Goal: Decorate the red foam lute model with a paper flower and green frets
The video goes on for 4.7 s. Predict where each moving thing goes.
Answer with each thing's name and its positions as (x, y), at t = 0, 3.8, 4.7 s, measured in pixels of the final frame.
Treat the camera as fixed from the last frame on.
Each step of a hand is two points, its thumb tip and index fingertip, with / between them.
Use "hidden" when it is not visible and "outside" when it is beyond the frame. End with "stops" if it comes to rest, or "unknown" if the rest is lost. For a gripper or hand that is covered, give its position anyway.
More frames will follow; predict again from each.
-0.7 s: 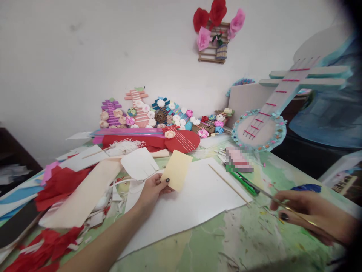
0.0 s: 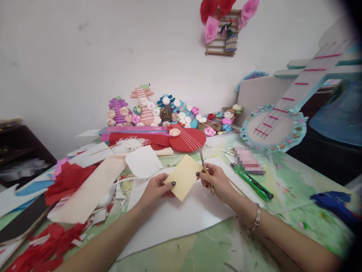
single yellow paper square: (184, 177) (195, 186) (205, 189)
stack of yellow and blue paper squares: hidden (61, 141) (164, 175)
left hand: (177, 183)/(174, 183) (59, 149)/(59, 151) (153, 163)/(148, 165)
right hand: (198, 175)/(199, 172) (204, 177)/(205, 173) (212, 176)/(209, 172)

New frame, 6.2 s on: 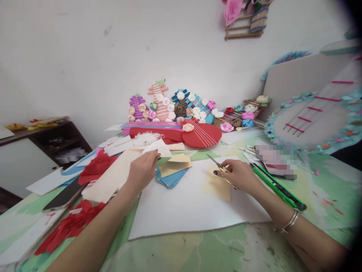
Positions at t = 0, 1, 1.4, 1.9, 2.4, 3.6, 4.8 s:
gold scissors: (222, 169) (215, 192) (216, 191) (217, 190) (220, 187) (218, 188) (227, 173)
green paper square: (163, 159) (178, 186) (179, 188) (183, 190) (187, 187) (181, 185) (193, 187)
left hand: (156, 158)/(160, 158) (176, 167)/(173, 169) (177, 169)/(175, 171) (180, 172)/(177, 166) (186, 182)/(189, 178) (184, 177)/(186, 177) (189, 184)/(184, 177)
right hand: (217, 171)/(220, 170) (205, 198)/(203, 199) (206, 197)/(203, 198) (205, 194)/(203, 196) (206, 189)/(204, 191) (206, 192)/(204, 192) (202, 196)/(201, 203)

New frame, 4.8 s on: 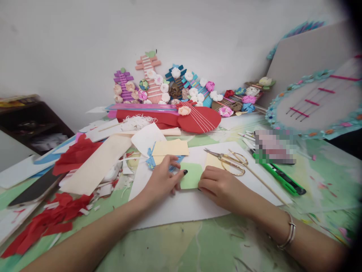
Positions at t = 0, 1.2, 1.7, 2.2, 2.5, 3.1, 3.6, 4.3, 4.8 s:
left hand: (187, 172)/(182, 164) (182, 186)/(184, 189) (178, 185)/(182, 187) (196, 187)/(197, 187) (195, 184)/(192, 190) (192, 181)/(188, 189) (190, 178)/(186, 185) (185, 180)/(183, 187) (188, 183)/(190, 191)
right hand: (202, 185)/(200, 192) (206, 185)/(204, 189) (207, 184)/(206, 188) (208, 180)/(209, 186) (204, 180)/(202, 183) (207, 178)/(202, 185) (209, 181)/(204, 184) (206, 181)/(201, 183) (206, 181)/(199, 183)

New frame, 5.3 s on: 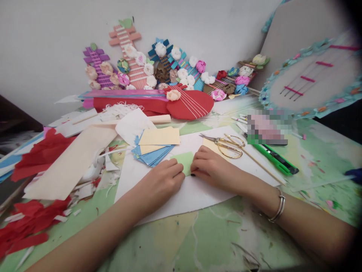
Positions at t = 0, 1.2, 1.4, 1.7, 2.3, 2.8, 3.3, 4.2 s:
left hand: (183, 178)/(178, 185) (179, 173)/(176, 181) (178, 172)/(177, 178) (177, 172)/(177, 179) (176, 169)/(178, 175) (183, 174)/(179, 179) (186, 171)/(179, 179) (186, 173)/(185, 176)
right hand: (194, 170)/(194, 175) (193, 168)/(198, 173) (193, 168)/(196, 172) (193, 167)/(195, 171) (192, 166)/(196, 170) (193, 164)/(199, 169) (191, 169)/(195, 169) (196, 165)/(195, 170)

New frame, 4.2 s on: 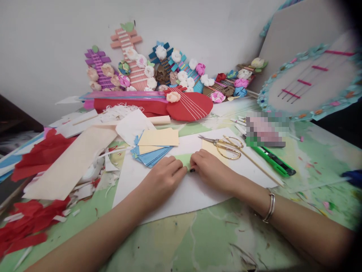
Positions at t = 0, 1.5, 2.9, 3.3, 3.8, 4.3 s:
green paper square: (185, 161) (188, 162) (188, 164) (188, 163) (192, 171) (188, 162)
left hand: (185, 174)/(184, 177) (183, 171)/(188, 173) (182, 168)/(182, 174) (180, 167)/(184, 171) (186, 174)/(187, 176) (184, 171)/(184, 175)
right hand: (195, 166)/(194, 171) (201, 164)/(198, 171) (197, 166)/(203, 175) (200, 162)/(201, 171) (205, 168)/(205, 176) (198, 167)/(205, 174)

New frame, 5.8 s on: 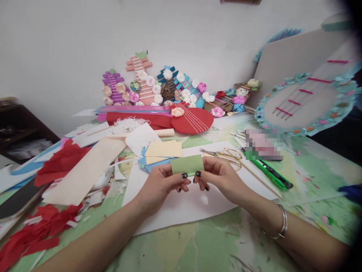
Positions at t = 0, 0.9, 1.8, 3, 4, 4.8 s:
green paper square: (187, 165) (187, 166) (187, 167) (188, 170) (188, 168) (191, 177)
left hand: (188, 179)/(190, 178) (185, 174)/(184, 187) (188, 175)/(185, 183) (190, 176)/(186, 189) (187, 174)/(186, 179) (187, 184)/(188, 189)
right hand: (198, 174)/(197, 175) (198, 169)/(195, 174) (197, 174)/(193, 175) (196, 173)/(192, 179) (196, 171)/(195, 176) (198, 184)/(196, 189)

